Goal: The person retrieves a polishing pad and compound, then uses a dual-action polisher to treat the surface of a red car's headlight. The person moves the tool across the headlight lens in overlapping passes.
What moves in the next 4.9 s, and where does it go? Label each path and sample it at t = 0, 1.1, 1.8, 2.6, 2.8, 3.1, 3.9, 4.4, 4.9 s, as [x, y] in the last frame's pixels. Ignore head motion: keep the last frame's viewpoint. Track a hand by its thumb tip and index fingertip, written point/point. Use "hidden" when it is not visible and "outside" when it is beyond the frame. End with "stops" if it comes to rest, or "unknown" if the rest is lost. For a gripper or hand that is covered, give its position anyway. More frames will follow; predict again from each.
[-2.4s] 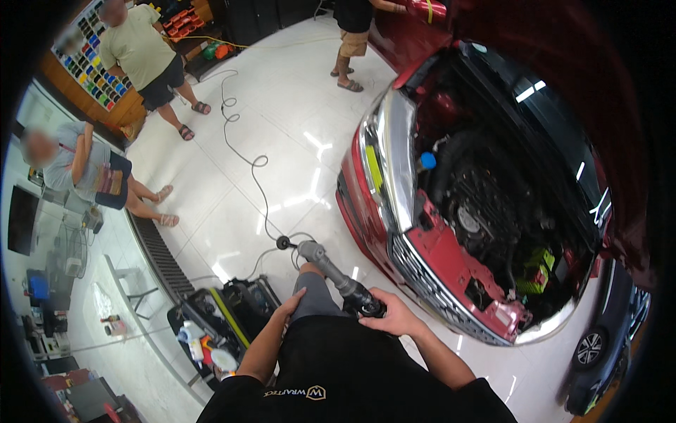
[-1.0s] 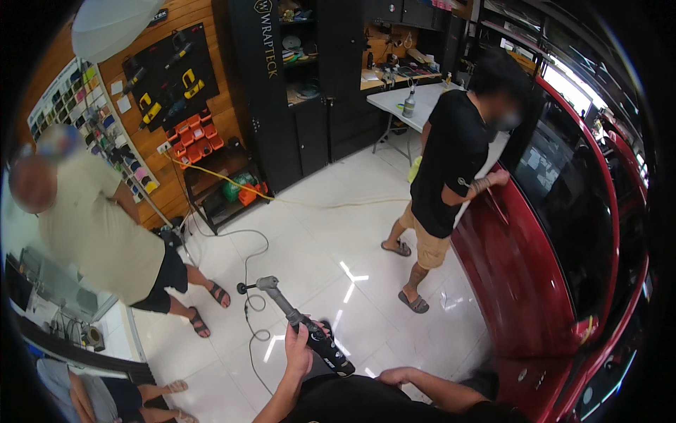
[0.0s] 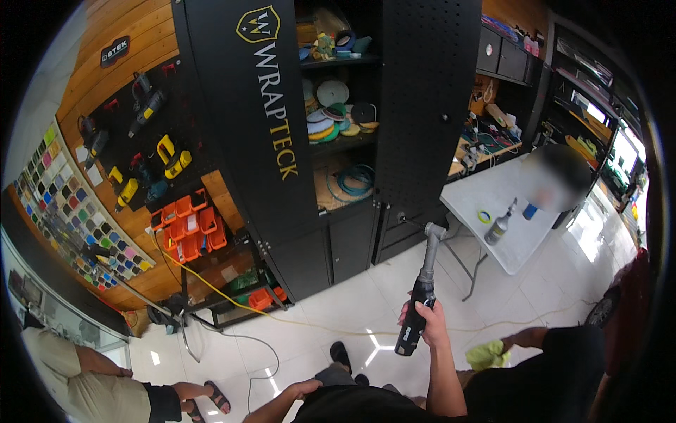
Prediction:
black and grey polisher: [423, 290] [398, 203] [397, 202] [395, 196] [394, 191] [395, 190] [396, 189] [398, 192] [395, 197]
clear jar of small pads: [323, 47] [317, 50] [304, 54] [300, 54] [299, 52] [298, 53] [297, 56] stops
left hand: [327, 386]/[326, 390] [321, 41]/[315, 30] [312, 38]/[304, 40] [312, 49]/[307, 47] stops
right hand: [416, 303]/[412, 295] [404, 214]/[397, 211] [402, 211]/[393, 208] [401, 205]/[394, 203] [400, 201]/[394, 199] [400, 199]/[394, 198] [401, 198]/[396, 200] [403, 199]/[399, 202] [402, 205]/[397, 207]

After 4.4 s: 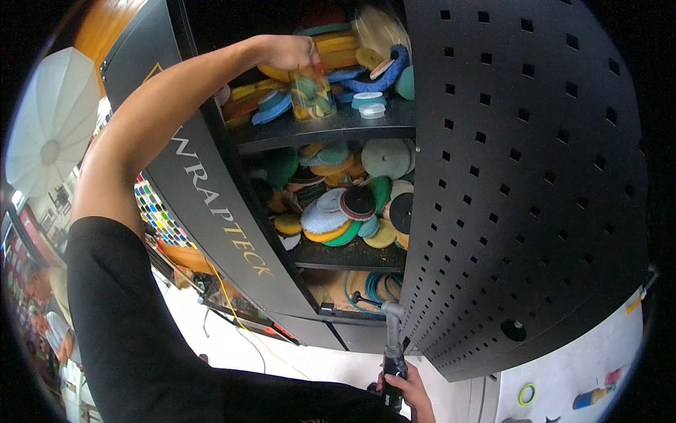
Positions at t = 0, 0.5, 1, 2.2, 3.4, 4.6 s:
black and grey polisher: [394, 357] [389, 359] [389, 360] [382, 363] [389, 353] outside
small round polishing pad: hidden hidden hidden hidden [303, 400] outside
left hand: [317, 84]/[320, 81] [318, 83]/[318, 78] [318, 67]/[310, 67] [307, 68]/[294, 65] [290, 406]/[297, 396] outside
right hand: [386, 376]/[386, 369] [382, 379]/[383, 371] [382, 378]/[382, 370] [377, 381]/[378, 375] [384, 372]/[381, 367] outside

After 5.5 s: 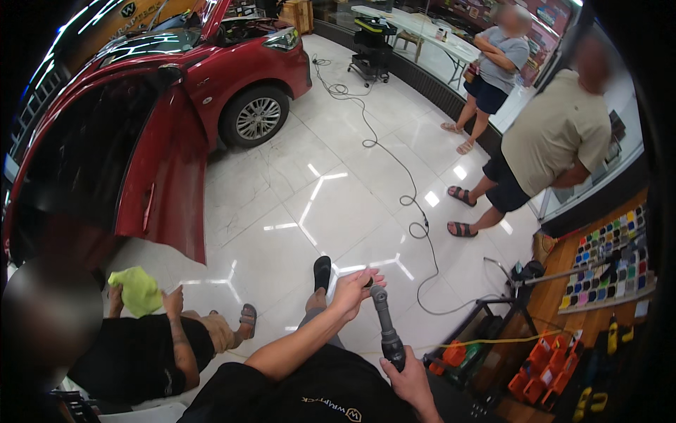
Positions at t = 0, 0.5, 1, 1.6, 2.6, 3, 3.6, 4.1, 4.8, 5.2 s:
black and grey polisher: [389, 333] [337, 174] [327, 80] [356, 28] [406, 21] [408, 16] [369, 9] [363, 9] [370, 7] [374, 6]
small round polishing pad: [365, 280] [310, 158] [309, 69] [342, 23] [399, 19] [397, 14] [347, 5] [340, 6] [348, 4] [352, 2]
light blue compound bottle: hidden hidden hidden hidden [384, 28] [383, 12] outside outside outside outside
left hand: [370, 269]/[379, 271] [307, 153]/[311, 159] [308, 88]/[314, 97] [307, 87]/[305, 96] [379, 26]/[385, 32] [380, 11]/[383, 16] outside outside outside outside
right hand: [382, 362]/[397, 358] [341, 192]/[356, 191] [332, 83]/[340, 86] [353, 27]/[354, 31] [405, 19]/[405, 23] [408, 14]/[407, 18] [373, 8]/[365, 11] [367, 7]/[359, 11] unknown

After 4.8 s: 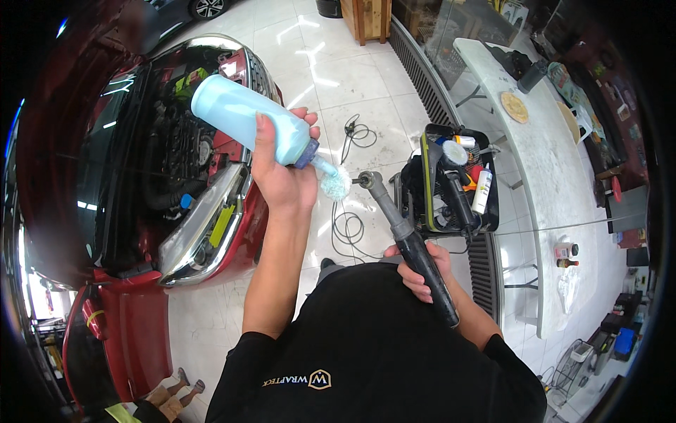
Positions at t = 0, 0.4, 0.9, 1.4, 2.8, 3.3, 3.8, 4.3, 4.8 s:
black and grey polisher: [421, 242] [438, 240] [516, 288] [511, 268] [210, 291] [183, 304] [190, 313] [173, 302] [165, 294]
small round polishing pad: [357, 180] [376, 180] [517, 222] [497, 196] [201, 256] [193, 263] [196, 268] [185, 265] [175, 274]
light blue compound bottle: [254, 122] [296, 123] [474, 205] [478, 190] hidden hidden hidden hidden hidden
left hand: [252, 118]/[284, 109] [315, 116]/[325, 112] [470, 194]/[475, 207] [459, 184]/[472, 202] [195, 281]/[210, 272] [175, 285]/[189, 285] [183, 293]/[195, 294] [170, 280]/[178, 278] [160, 279]/[163, 275]

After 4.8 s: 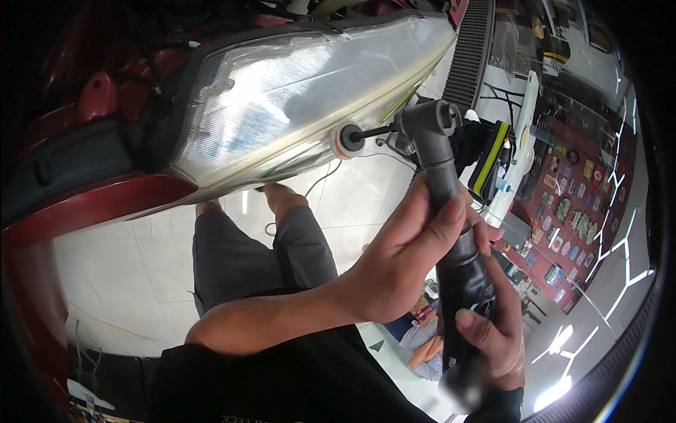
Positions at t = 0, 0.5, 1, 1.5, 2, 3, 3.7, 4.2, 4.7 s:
black and grey polisher: [458, 245] [472, 213] [467, 232] [466, 228] [476, 245] [461, 237] [458, 236] [458, 236] [464, 237]
small round polishing pad: [346, 140] [380, 116] [368, 126] [377, 122] [383, 124] [396, 130] [392, 130] [381, 128] [385, 130]
left hand: [458, 202]/[478, 197] [467, 168]/[486, 171] [465, 173]/[482, 178] [462, 176]/[455, 175] [529, 133]/[522, 104] [510, 102]/[487, 71] [523, 115]/[490, 74] [531, 122]/[490, 74] [549, 153]/[508, 85]
right hand: [461, 316]/[458, 254] [483, 286]/[471, 217] [494, 307]/[454, 268] [500, 302]/[459, 235] [501, 304]/[454, 228] [500, 299]/[450, 229] [496, 303]/[447, 231] [491, 302]/[449, 233] [493, 297]/[444, 239]

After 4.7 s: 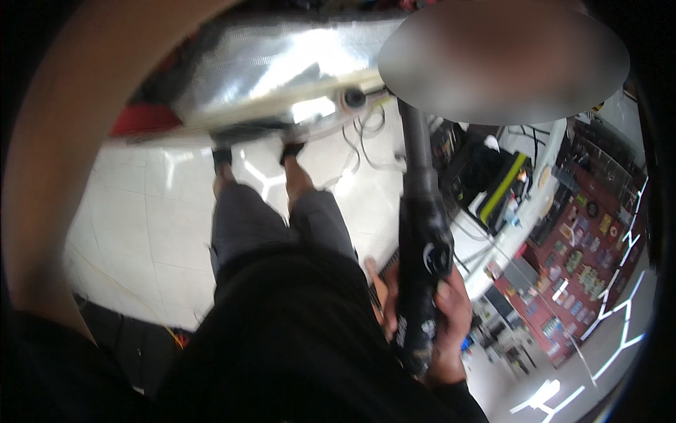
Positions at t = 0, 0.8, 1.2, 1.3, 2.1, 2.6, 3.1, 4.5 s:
black and grey polisher: [425, 217] [411, 226] [409, 227] [411, 227] [413, 229] [412, 225] [411, 226] [403, 227]
left hand: [526, 135]/[487, 74] [390, 151]/[427, 188] [387, 154]/[421, 192] [388, 154]/[421, 192] [389, 157]/[422, 196] [388, 155]/[424, 194] [387, 155]/[422, 194] [418, 260]/[415, 213]
right hand: [449, 288]/[413, 227] [470, 143]/[475, 136] [447, 106]/[449, 95] [448, 104]/[450, 94] [458, 107]/[459, 98] [449, 265]/[399, 255] [420, 297]/[392, 263] [415, 302]/[387, 258]

